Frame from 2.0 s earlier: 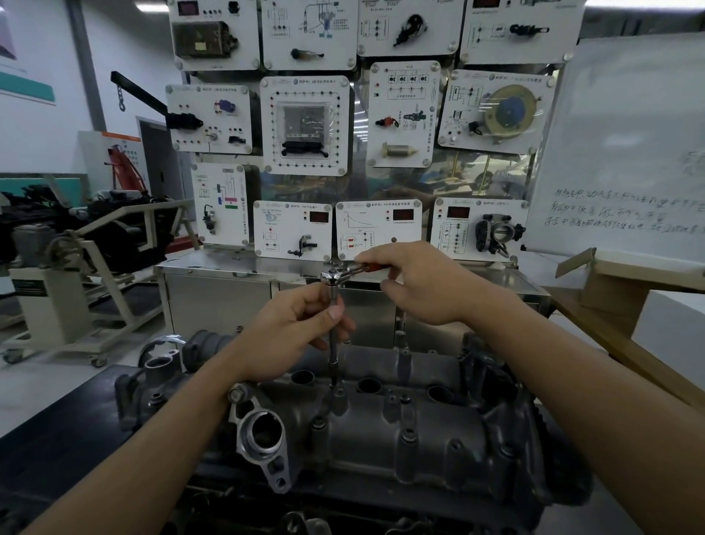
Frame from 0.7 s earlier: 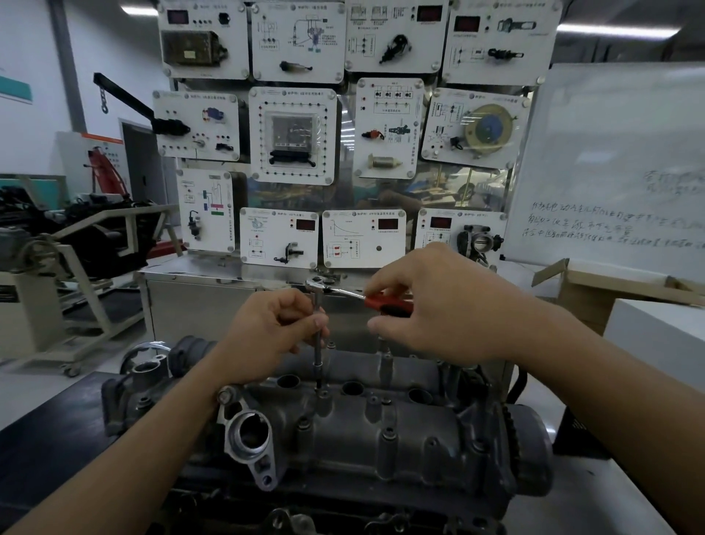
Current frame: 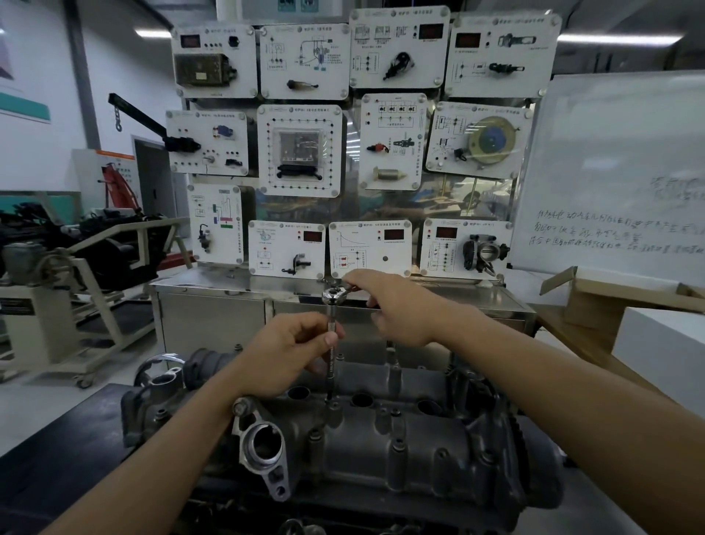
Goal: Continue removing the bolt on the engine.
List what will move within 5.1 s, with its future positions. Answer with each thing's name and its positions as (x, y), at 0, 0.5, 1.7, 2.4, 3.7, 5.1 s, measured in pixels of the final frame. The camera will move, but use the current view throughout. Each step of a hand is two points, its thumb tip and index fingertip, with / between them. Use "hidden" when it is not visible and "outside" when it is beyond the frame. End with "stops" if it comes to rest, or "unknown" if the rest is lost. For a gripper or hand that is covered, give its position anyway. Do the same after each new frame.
red-handled ratchet wrench with extension: (339, 292) (354, 310) (351, 298) (358, 306) (357, 306) (346, 313)
left hand: (332, 335)/(342, 336) (340, 341)/(329, 343) (331, 334)/(337, 333) (336, 343)/(344, 333) (337, 333)/(337, 335) (335, 338)/(327, 337)
right hand: (381, 314)/(347, 276) (363, 326)/(397, 324) (386, 317)/(368, 284) (414, 314)/(395, 320) (373, 309)/(393, 324) (351, 331)/(384, 344)

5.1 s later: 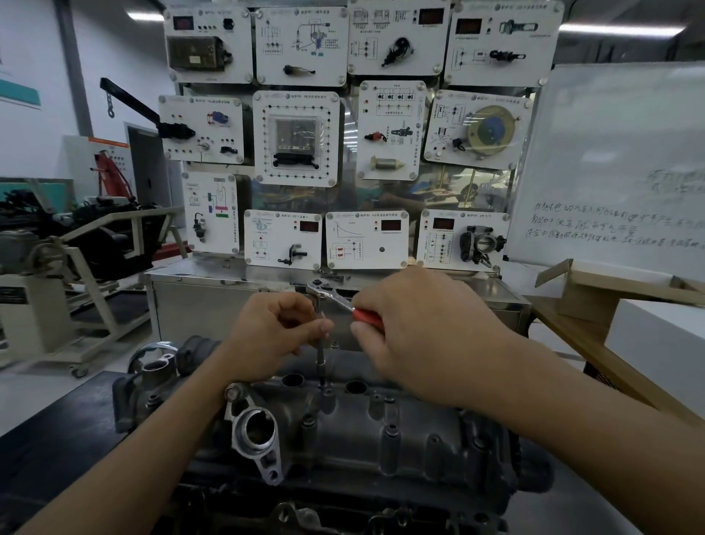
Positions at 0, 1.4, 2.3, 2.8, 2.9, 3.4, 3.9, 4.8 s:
red-handled ratchet wrench with extension: (340, 300) (335, 299) (338, 288) (334, 287) (338, 297) (344, 292) (334, 281) (346, 293)
left hand: (329, 325)/(321, 324) (330, 321)/(323, 326) (327, 323)/(337, 319) (326, 318)/(326, 323) (332, 319)/(322, 326) (325, 323)/(330, 320) (319, 315)/(332, 312) (328, 322)/(331, 320)
right hand: (344, 317)/(377, 330) (327, 320)/(360, 337) (372, 274)/(365, 291) (346, 286)/(371, 300) (329, 312)/(376, 322) (363, 292)/(366, 298) (379, 315)/(354, 260) (389, 290)/(365, 291)

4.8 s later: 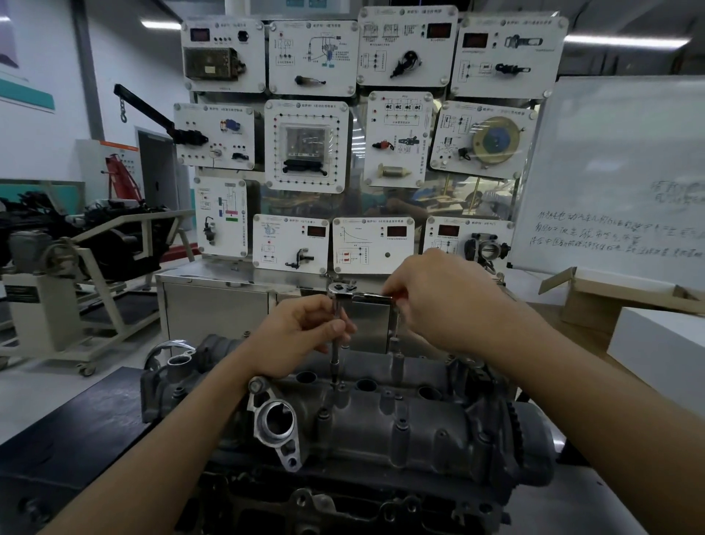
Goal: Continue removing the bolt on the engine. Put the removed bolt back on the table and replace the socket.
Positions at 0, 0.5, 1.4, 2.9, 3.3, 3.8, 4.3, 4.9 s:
red-handled ratchet wrench with extension: (359, 296) (340, 278) (296, 270) outside outside (530, 265) (469, 244) (438, 313)
small metal bolt: (336, 385) (336, 385) hidden outside outside hidden hidden hidden
left hand: (341, 322)/(344, 321) (331, 314)/(343, 311) (314, 299)/(324, 296) outside outside (532, 308)/(533, 313) (460, 292)/(473, 299) (407, 333)/(413, 341)
right hand: (400, 293)/(377, 294) (368, 306)/(361, 256) (335, 372)/(348, 375) outside outside (544, 268)/(530, 270) (489, 253)/(526, 229) (454, 324)/(455, 320)

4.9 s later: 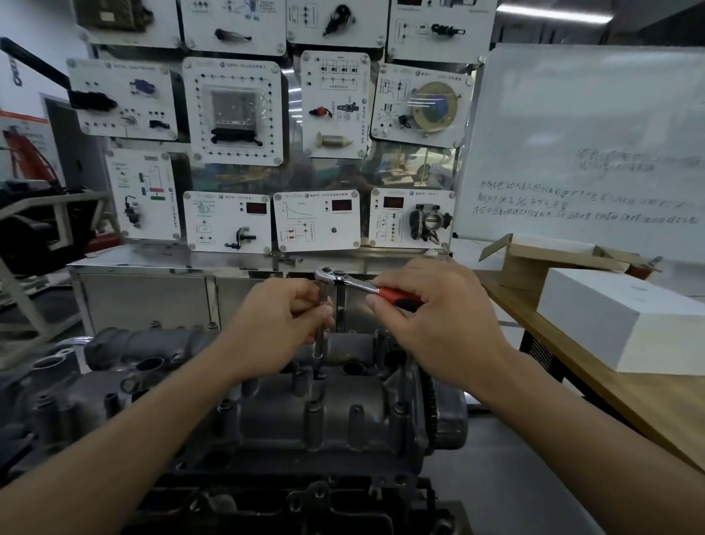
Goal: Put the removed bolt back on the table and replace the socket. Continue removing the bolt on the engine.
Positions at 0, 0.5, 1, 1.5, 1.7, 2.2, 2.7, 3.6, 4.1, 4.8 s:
red-handled ratchet wrench with extension: (355, 283) (353, 278) (335, 282) (326, 273) (318, 272) (327, 274) (317, 274) (324, 278) stops
left hand: (326, 308)/(331, 316) (325, 299)/(335, 307) (325, 303)/(329, 306) (324, 300)/(333, 317) (319, 298)/(325, 318) (332, 301)/(323, 319) (318, 307)/(330, 300) (325, 306)/(334, 304) (329, 308)/(338, 299) (328, 305)/(339, 298)
right hand: (367, 295)/(369, 290) (365, 284)/(366, 283) (338, 294)/(355, 314) (348, 275)/(321, 273) (327, 282)/(306, 253) (349, 277)/(363, 281) (351, 271)/(304, 260) (359, 269)/(352, 272) (335, 281)/(334, 278) (347, 275)/(310, 270)

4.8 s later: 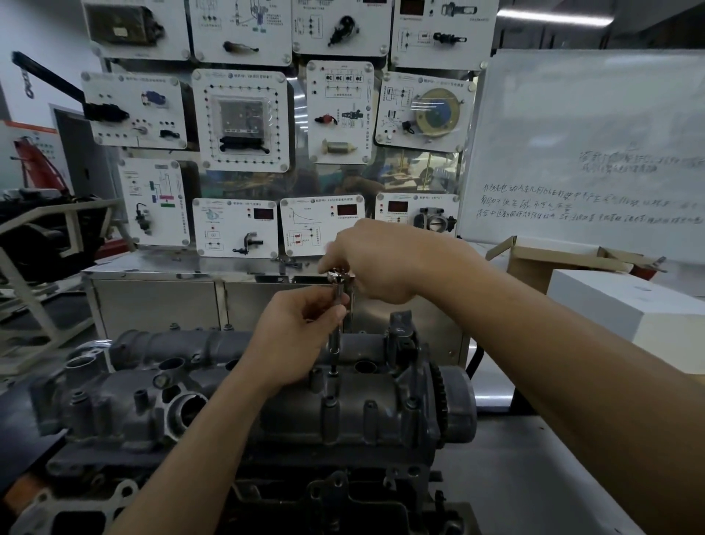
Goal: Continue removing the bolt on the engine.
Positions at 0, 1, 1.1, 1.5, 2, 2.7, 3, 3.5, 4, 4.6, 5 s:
red-handled ratchet wrench with extension: (338, 277) (342, 280) (326, 275) (331, 274) (344, 272) (346, 282) (345, 285) (354, 271) (341, 272) (347, 274) (335, 265)
left hand: (341, 306)/(351, 299) (353, 313)/(340, 313) (347, 314)/(345, 311) (341, 310)/(353, 306) (356, 306)/(334, 314) (340, 305)/(358, 313) (345, 303)/(352, 308) (349, 302)/(353, 300) (345, 313)/(359, 297) (346, 311)/(338, 302) (337, 308)/(346, 306)
right hand: (359, 277)/(323, 273) (337, 308)/(337, 279) (338, 306)/(302, 284) (345, 296)/(303, 266) (326, 290)/(386, 303) (317, 249)/(329, 277) (318, 253)/(355, 290) (322, 280)/(383, 295) (342, 305)/(322, 285) (334, 303)/(385, 313) (299, 266)/(312, 274)

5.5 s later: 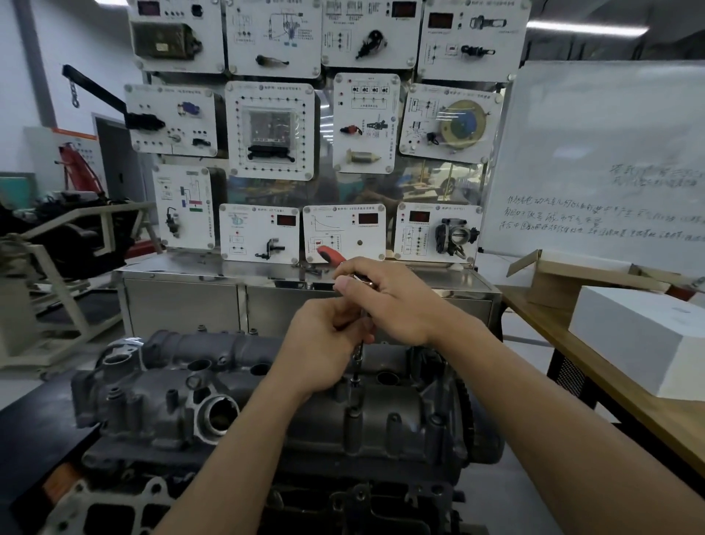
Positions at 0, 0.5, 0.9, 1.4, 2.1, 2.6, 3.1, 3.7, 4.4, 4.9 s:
red-handled ratchet wrench with extension: (359, 278) (378, 283) (365, 278) (363, 288) (370, 282) (356, 277) (385, 279) (373, 279) (372, 276) (361, 279)
left hand: (365, 318)/(379, 318) (368, 310)/(362, 319) (368, 315)/(377, 305) (368, 313)/(374, 314) (373, 317)/(386, 312) (357, 308)/(370, 308) (377, 306)/(379, 306) (367, 313)/(384, 317) (365, 308)/(368, 303) (366, 316)/(378, 316)
right hand: (336, 277)/(333, 284) (351, 271)/(368, 295) (339, 276)/(342, 259) (349, 277)/(353, 276) (369, 254)/(348, 266) (371, 246)/(353, 270) (403, 275)/(430, 297) (351, 257)/(346, 286) (408, 279)/(406, 283) (380, 284)/(355, 267)

